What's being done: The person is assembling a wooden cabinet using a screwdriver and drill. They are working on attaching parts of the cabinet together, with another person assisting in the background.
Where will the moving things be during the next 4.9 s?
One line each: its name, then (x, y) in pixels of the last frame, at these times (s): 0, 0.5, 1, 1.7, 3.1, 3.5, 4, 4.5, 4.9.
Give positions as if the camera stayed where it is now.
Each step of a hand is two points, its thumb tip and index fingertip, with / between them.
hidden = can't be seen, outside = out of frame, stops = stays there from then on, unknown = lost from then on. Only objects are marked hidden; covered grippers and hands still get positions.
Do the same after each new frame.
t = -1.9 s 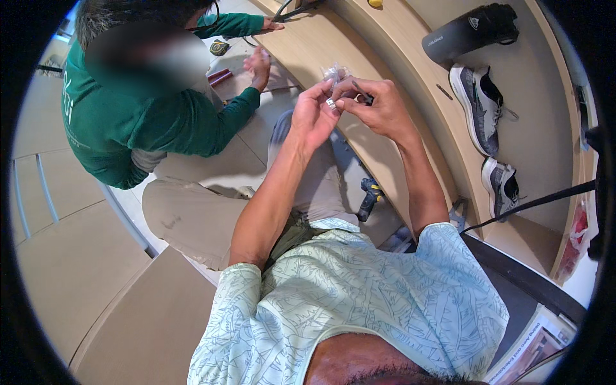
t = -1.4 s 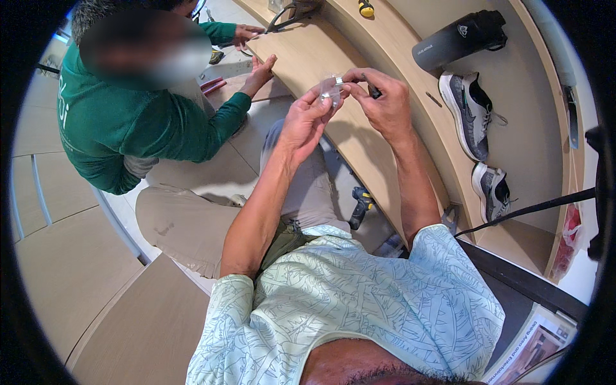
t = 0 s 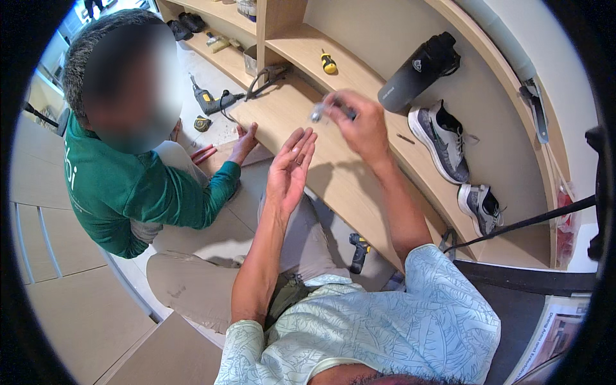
small clear plastic bag of hardware: (319, 112) (361, 70) stops
black-handled screwdriver: (346, 111) (325, 101) (299, 112) (298, 110) (289, 100) (283, 116) (283, 122) (288, 125) (288, 131)
small screw with metal bushing: hidden hidden hidden (277, 101) hidden hidden hidden (284, 102) (288, 106)
left hand: (297, 153)/(301, 132) (274, 134)/(279, 129) (270, 102)/(276, 101) (274, 99)/(279, 98) (272, 89)/(271, 93) (269, 100)/(271, 103) (270, 107)/(274, 109) (285, 107)/(286, 109) (288, 112)/(286, 113)
right hand: (329, 110)/(330, 100) (324, 108)/(328, 95) (295, 113)/(302, 111) (294, 111)/(300, 109) (288, 101)/(291, 97) (296, 88)/(303, 83) (289, 83)/(294, 78) (288, 95)/(286, 94) (292, 101)/(288, 97)

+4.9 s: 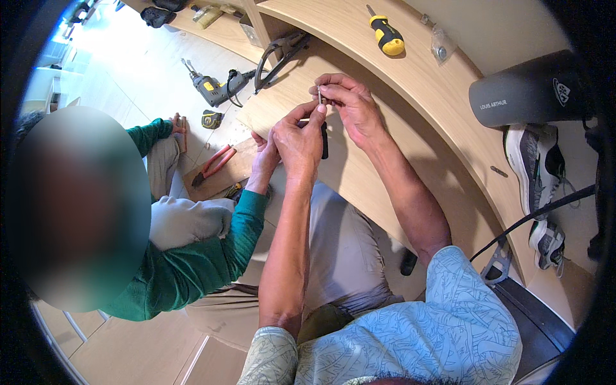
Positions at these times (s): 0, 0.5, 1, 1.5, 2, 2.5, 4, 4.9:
black-handled screwdriver: (324, 135) (322, 130) hidden hidden hidden hidden (329, 99) (323, 81)
small screw with metal bushing: (321, 96) (319, 101) (324, 104) (324, 101) (326, 101) (325, 103) (303, 76) hidden
left hand: (321, 107)/(318, 105) (319, 111)/(316, 109) (322, 117)/(317, 113) (321, 111)/(317, 108) (322, 113)/(317, 109) (321, 112)/(316, 109) (299, 76)/(304, 75) (297, 61)/(296, 64)
right hand: (324, 89)/(317, 82) (325, 96)/(318, 91) (328, 100)/(322, 93) (328, 98)/(324, 89) (329, 96)/(322, 92) (326, 96)/(319, 95) (332, 107)/(340, 105) (325, 86)/(331, 81)

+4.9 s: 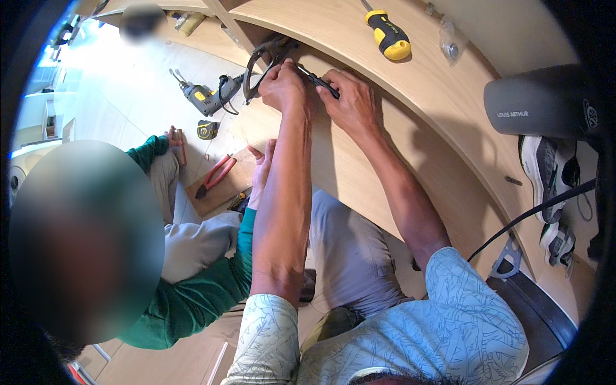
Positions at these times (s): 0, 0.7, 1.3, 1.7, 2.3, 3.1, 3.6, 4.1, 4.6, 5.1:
black-handled screwdriver: (319, 82) (306, 72) (312, 69) (311, 73) (305, 69) (307, 73) (311, 73) (310, 69) (306, 67) (301, 66)
left hand: (288, 63)/(287, 65) (283, 65)/(286, 61) (290, 61)/(284, 72) (285, 62)/(286, 67) (287, 61)/(283, 67) (286, 60)/(288, 62) (287, 60)/(288, 60) (287, 60)/(288, 60) (283, 60)/(282, 66) (255, 60)/(247, 60)
right hand: (321, 88)/(327, 82) (307, 74)/(312, 69) (317, 72)/(320, 66) (316, 75)/(320, 71) (313, 73)/(318, 71) (312, 76)/(315, 68) (314, 74)/(319, 70) (309, 72)/(315, 64) (305, 69)/(314, 61) (297, 69)/(311, 63)

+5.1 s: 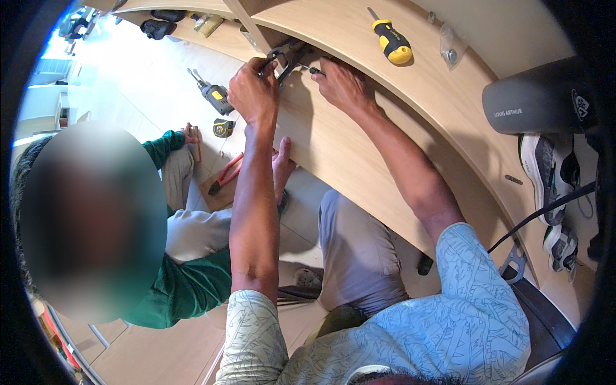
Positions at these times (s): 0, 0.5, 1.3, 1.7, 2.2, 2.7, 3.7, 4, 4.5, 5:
right hand: (312, 73)/(325, 68) (308, 72)/(323, 68) (309, 67)/(320, 68) (307, 64)/(315, 57) (306, 66)/(318, 60) (302, 62)/(313, 60) (300, 63)/(314, 63) (303, 61)/(315, 60) stops

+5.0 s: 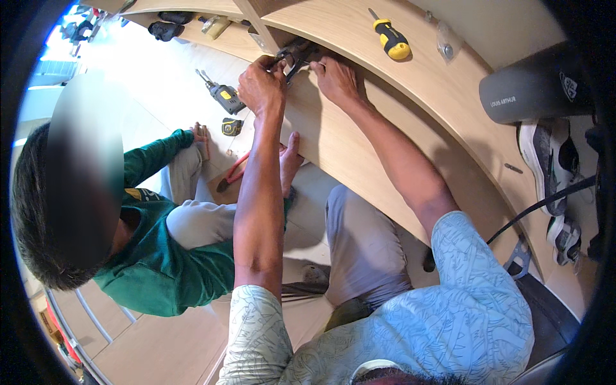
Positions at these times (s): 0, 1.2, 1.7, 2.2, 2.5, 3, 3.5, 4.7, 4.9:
black-handled screwdriver: (314, 65) (335, 62) (337, 61) (336, 62) (335, 62) (340, 64) (338, 61) (338, 62) (345, 56)
dark curved hinge bracket: (289, 56) (276, 69) stops
left hand: (283, 63)/(272, 62) (277, 86)/(277, 69) (279, 84)/(277, 68) (279, 86)/(277, 69) (278, 84)/(277, 68) (279, 86)/(276, 68) (277, 84)/(276, 68) (281, 86)/(278, 72) (286, 70)/(266, 60)
right hand: (313, 62)/(322, 63) (327, 67)/(336, 64) (329, 59)/(340, 66) (327, 58)/(335, 64) (324, 66)/(329, 61) (326, 61)/(329, 65) (327, 66)/(332, 60) (324, 67)/(332, 64) (333, 59)/(341, 56)

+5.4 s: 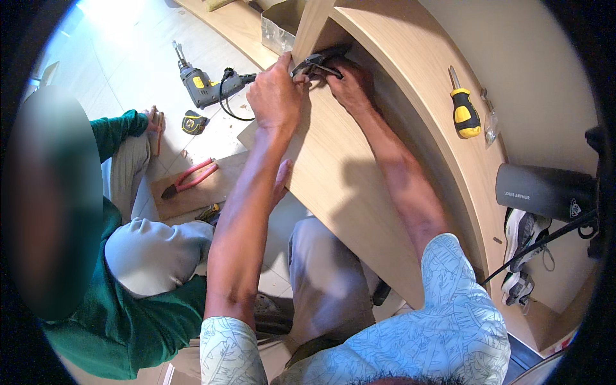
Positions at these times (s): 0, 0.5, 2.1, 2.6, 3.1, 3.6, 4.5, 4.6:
black-handled screwdriver: (330, 71) (341, 79) (495, 154) stops
long wooden cabinet door panel: (351, 183) (351, 183) (416, 237) (434, 232) (443, 223) (440, 230) (424, 207) (426, 205)
dark curved hinge bracket: (314, 63) (313, 63) (324, 78) (360, 63) hidden hidden hidden hidden
left hand: (306, 78)/(290, 58) (297, 74)/(285, 59) (341, 202)/(345, 197) (403, 170)/(393, 171) (429, 136)/(424, 138) (438, 135)/(422, 138) (440, 168)/(429, 184) (446, 161)/(434, 176)
right hand: (325, 73)/(322, 63) (330, 84)/(347, 65) (398, 306)/(397, 304) (417, 295)/(416, 294) (427, 305)/(426, 305) (477, 288)/(471, 286) (483, 283)/(477, 285) (486, 282)/(480, 283)

